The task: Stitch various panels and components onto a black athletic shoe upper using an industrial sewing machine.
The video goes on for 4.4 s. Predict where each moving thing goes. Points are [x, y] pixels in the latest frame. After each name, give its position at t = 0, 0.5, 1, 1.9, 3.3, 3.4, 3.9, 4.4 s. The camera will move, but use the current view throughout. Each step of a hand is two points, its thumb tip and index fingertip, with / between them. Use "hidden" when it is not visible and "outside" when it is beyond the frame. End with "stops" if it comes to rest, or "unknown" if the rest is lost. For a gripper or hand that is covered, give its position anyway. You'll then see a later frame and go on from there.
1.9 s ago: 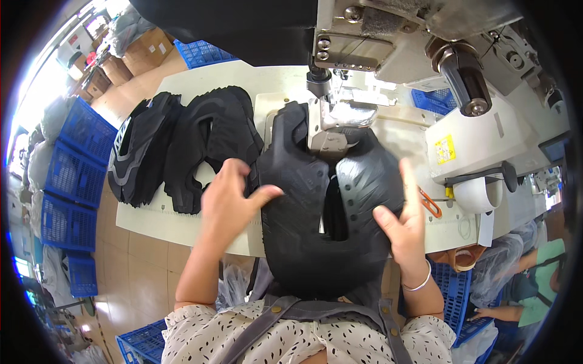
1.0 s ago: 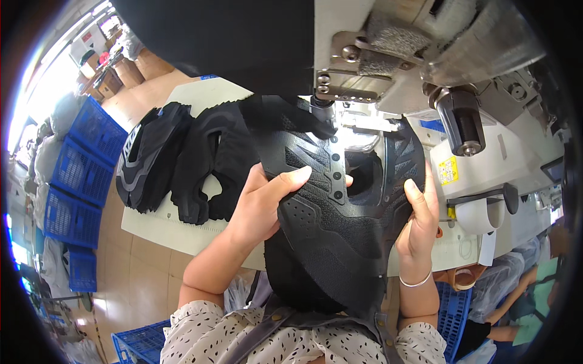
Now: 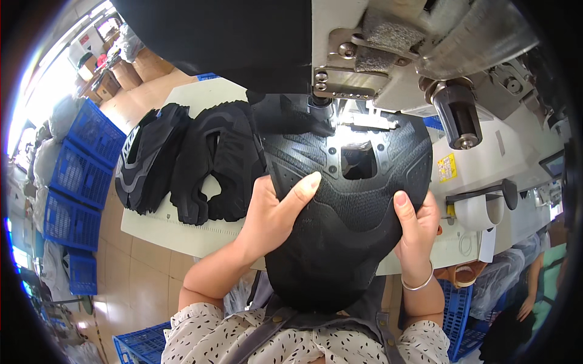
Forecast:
black shoe upper: [351, 191] [354, 161] [352, 162] [335, 152] [347, 160] [346, 162] [335, 168] [331, 159]
left hand: [312, 176]/[301, 204] [312, 130]/[322, 128] [305, 143]/[318, 144] [330, 167]/[336, 177] [315, 138]/[324, 143] [313, 136]/[320, 143] [347, 181]/[350, 190] [325, 178]/[333, 176]
right hand: [399, 194]/[397, 178] [395, 150]/[391, 141] [378, 173]/[371, 176] [420, 164]/[419, 149] [411, 157]/[410, 134] [410, 163]/[409, 139] [399, 202]/[395, 176] [402, 143]/[398, 122]

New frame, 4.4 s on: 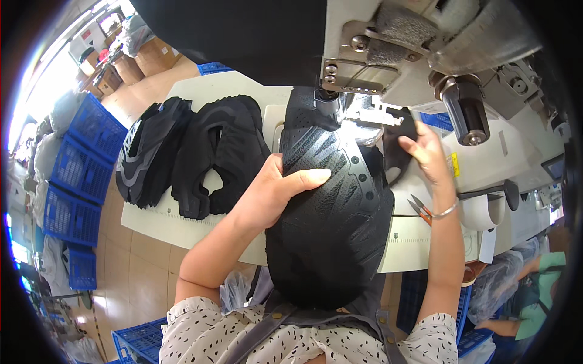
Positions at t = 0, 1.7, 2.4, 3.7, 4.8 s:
black shoe upper: [332, 155] [305, 118] [222, 145] stops
black shoe upper: [323, 278] [323, 278] [323, 278] [332, 259] [337, 238]
left hand: [327, 173]/[335, 172] [286, 112]/[293, 116] [189, 171]/[175, 160] [303, 229]/[312, 213] [296, 202]/[330, 193]
right hand: [403, 140]/[399, 119] [408, 124]/[403, 118] [379, 193]/[386, 183] [400, 208]/[403, 188] [393, 192]/[385, 177]

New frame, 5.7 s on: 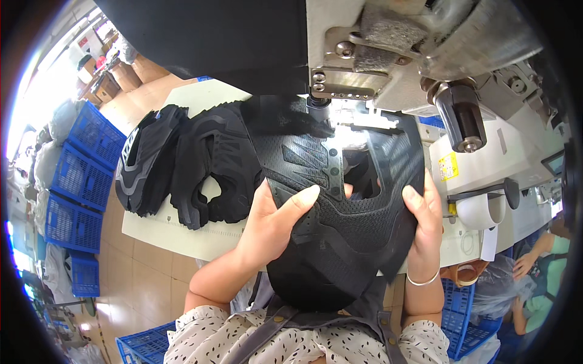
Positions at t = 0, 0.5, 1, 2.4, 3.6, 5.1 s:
black shoe upper: [346, 211] [349, 189] [351, 162] [340, 157] [344, 163] [337, 166]
left hand: [317, 190]/[333, 175] [315, 176]/[326, 179] [313, 129]/[320, 126] [333, 173]/[342, 169] [324, 155]/[328, 160] [339, 182]/[347, 191]
right hand: [409, 185]/[401, 161] [399, 193]/[399, 166] [394, 157]/[392, 135] [357, 225]/[344, 231] [413, 142]/[407, 128] [426, 158]/[428, 136]

